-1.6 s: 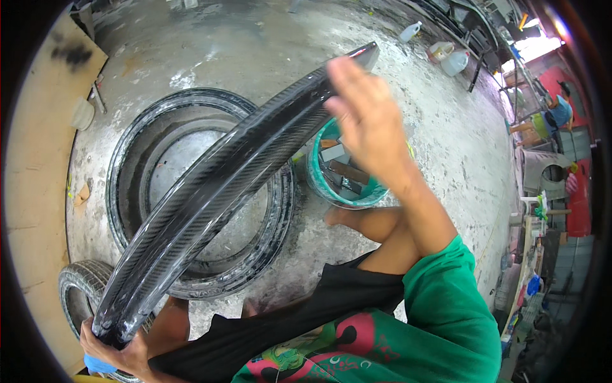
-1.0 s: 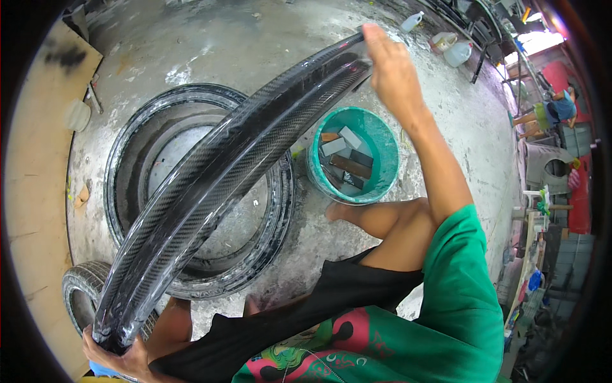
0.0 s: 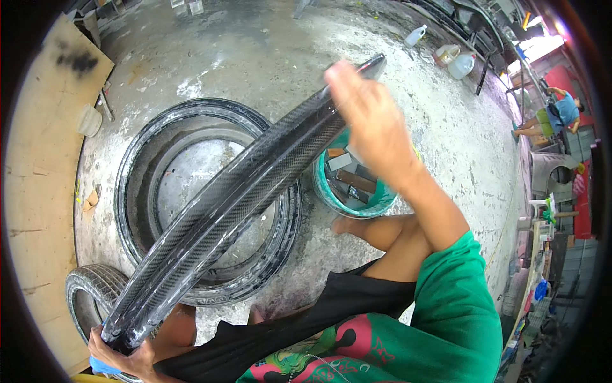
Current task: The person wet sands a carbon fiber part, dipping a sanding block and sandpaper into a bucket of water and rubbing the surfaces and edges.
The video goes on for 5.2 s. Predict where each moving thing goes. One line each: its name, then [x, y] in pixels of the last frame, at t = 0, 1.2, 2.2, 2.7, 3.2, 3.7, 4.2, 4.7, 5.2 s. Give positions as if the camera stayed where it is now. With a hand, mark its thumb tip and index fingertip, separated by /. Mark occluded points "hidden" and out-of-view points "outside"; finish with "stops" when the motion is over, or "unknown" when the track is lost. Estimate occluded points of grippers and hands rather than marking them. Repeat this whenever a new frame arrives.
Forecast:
long carbon fiber spoiler with blue cloth-wrapped tip: [220, 203] [219, 187] [218, 179] [212, 187] [204, 197] [220, 197] [222, 202] [215, 206] [220, 202]
left hand: [132, 323]/[91, 322] [137, 317]/[92, 315] [133, 312]/[89, 307] [132, 316]/[88, 313] [138, 318]/[95, 317] [134, 316]/[96, 312] [135, 320]/[93, 315] [134, 324]/[93, 322] [133, 319]/[93, 314]
right hand: [366, 105]/[344, 64] [377, 86]/[370, 55] [383, 75]/[382, 51] [352, 104]/[333, 62] [358, 109]/[342, 66] [388, 92]/[378, 51] [373, 101]/[359, 60] [363, 103]/[348, 61] [386, 91]/[375, 49]

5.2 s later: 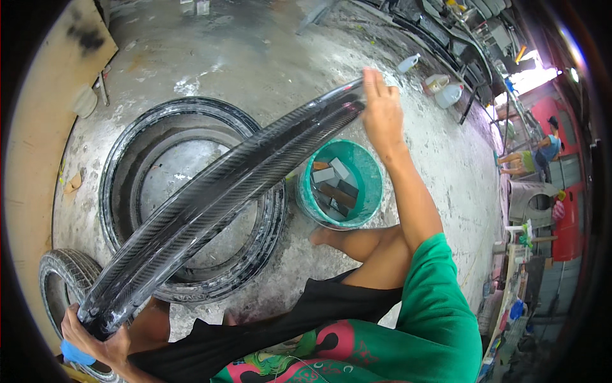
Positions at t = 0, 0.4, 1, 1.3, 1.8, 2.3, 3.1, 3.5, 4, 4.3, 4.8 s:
long carbon fiber spoiler with blue cloth-wrapped tip: [199, 201] [199, 203] [195, 211] [198, 199] [181, 211] [161, 224] [154, 243] [162, 240] [160, 247] [167, 246] [177, 260]
wooden sanding block wrapped in black sandpaper: hidden hidden hidden hidden [363, 134] [328, 197] hidden hidden hidden hidden hidden
left hand: [107, 315]/[67, 305] [107, 313]/[68, 303] [113, 318]/[69, 310] [112, 312]/[67, 301] [113, 308]/[63, 296] [112, 307]/[65, 299] [114, 307]/[68, 294] [113, 311]/[70, 298] [112, 318]/[72, 307] [119, 319]/[76, 305] [123, 325]/[82, 319]
right hand: [363, 108]/[358, 68] [371, 102]/[360, 65] [336, 134]/[317, 94] [355, 98]/[353, 69] [367, 140]/[366, 123] [330, 195]/[323, 191] [352, 103]/[327, 66] [363, 118]/[334, 75] [342, 148]/[285, 108] [380, 128]/[343, 90] [344, 172]/[303, 127]

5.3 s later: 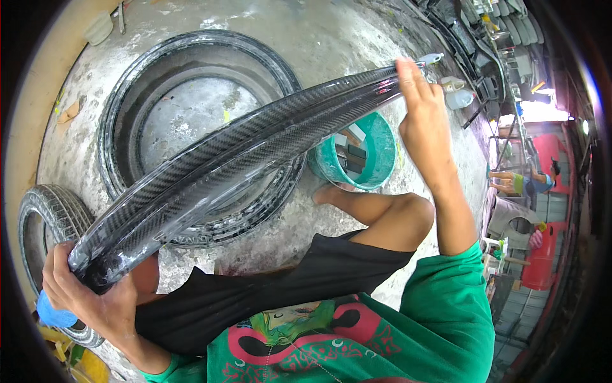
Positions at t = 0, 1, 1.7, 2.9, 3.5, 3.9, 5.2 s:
long carbon fiber spoiler with blue cloth-wrapped tip: [206, 168] [203, 181] [210, 170] [217, 107] [217, 106] [230, 100] [237, 104]
left hand: [114, 248]/[64, 234] [116, 254]/[65, 242] [113, 247]/[63, 234] [95, 238]/[37, 220] [88, 240]/[36, 221] [94, 231]/[43, 215] [97, 222]/[44, 205]
right hand: [417, 109]/[402, 60] [403, 117]/[379, 65] [396, 109]/[379, 61] [381, 83]/[386, 51] [390, 86]/[396, 52] [410, 82]/[419, 53] [417, 77]/[420, 52]

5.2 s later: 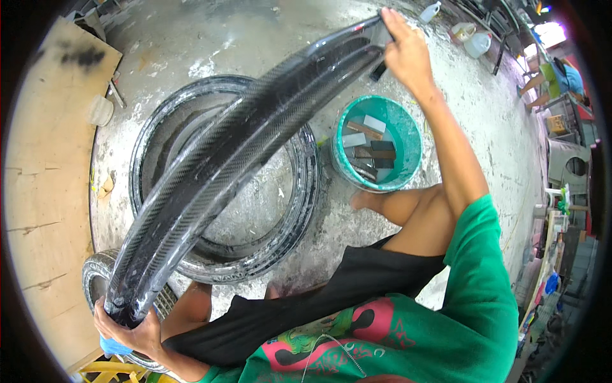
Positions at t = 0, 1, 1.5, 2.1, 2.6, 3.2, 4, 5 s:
long carbon fiber spoiler with blue cloth-wrapped tip: [212, 161] [205, 177] [210, 161] [152, 248] [151, 228] [162, 217] [174, 208] [175, 198]
wooden sanding block wrapped in black sandpaper: hidden hidden [396, 53] [357, 130] hidden hidden hidden hidden
left hand: [138, 299]/[96, 302] [142, 310]/[99, 315] [139, 298]/[96, 300] [141, 304]/[93, 290] [136, 307]/[93, 289] [133, 300]/[92, 292] stops
right hand: [383, 40]/[368, 10] [350, 64]/[324, 31] [396, 66]/[391, 42] [373, 142]/[363, 128] [244, 168]/[193, 142] [270, 118]/[228, 84] [280, 104]/[241, 67] [333, 61]/[301, 25]

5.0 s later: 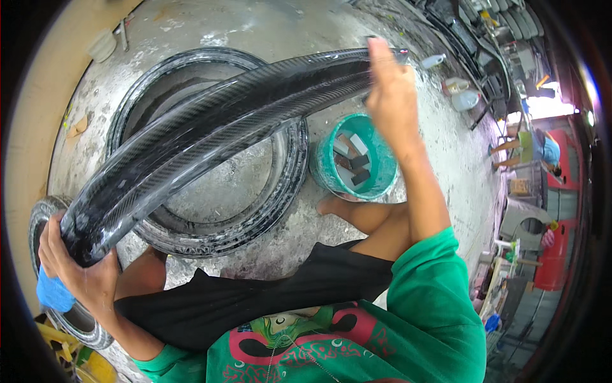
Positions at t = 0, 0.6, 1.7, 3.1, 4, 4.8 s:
long carbon fiber spoiler with blue cloth-wrapped tip: [193, 136] [195, 142] [168, 172] [132, 189] [132, 187] [145, 185]
wooden sanding block wrapped in black sandpaper: hidden hidden [386, 147] [278, 71] hidden [314, 80]
left hand: [97, 234]/[54, 207] [103, 227]/[60, 204] [113, 247]/[71, 210] [115, 241]/[76, 193] [110, 241]/[71, 197] [110, 240]/[74, 198]
right hand: [379, 80]/[373, 44] [360, 83]/[357, 44] [386, 146]/[384, 133] [271, 104]/[256, 86] [186, 155]/[164, 152] [320, 101]/[316, 74]

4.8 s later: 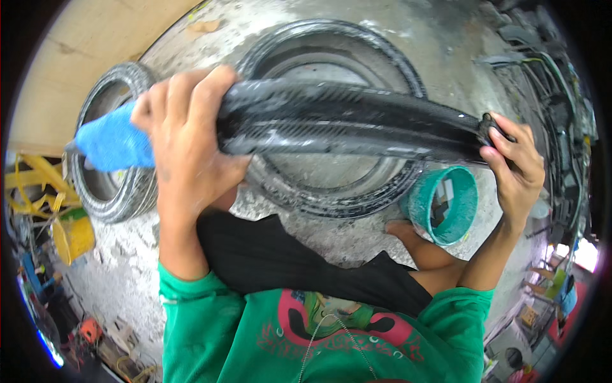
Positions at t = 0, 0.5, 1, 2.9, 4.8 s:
long carbon fiber spoiler with blue cloth-wrapped tip: [320, 117] [370, 119] [370, 108] [368, 132] [369, 129]
wooden sanding block wrapped in black sandpaper: [491, 134] [491, 207] [484, 213] [472, 211] [471, 210]
left hand: [227, 142]/[228, 74] [222, 142]/[183, 82] [216, 138]/[172, 78] [243, 158]/[195, 95] [244, 158]/[198, 95]
right hand: [487, 151]/[495, 131] [519, 196]/[500, 173] [510, 204]/[494, 185] [493, 194]/[479, 181] [492, 194]/[480, 182]

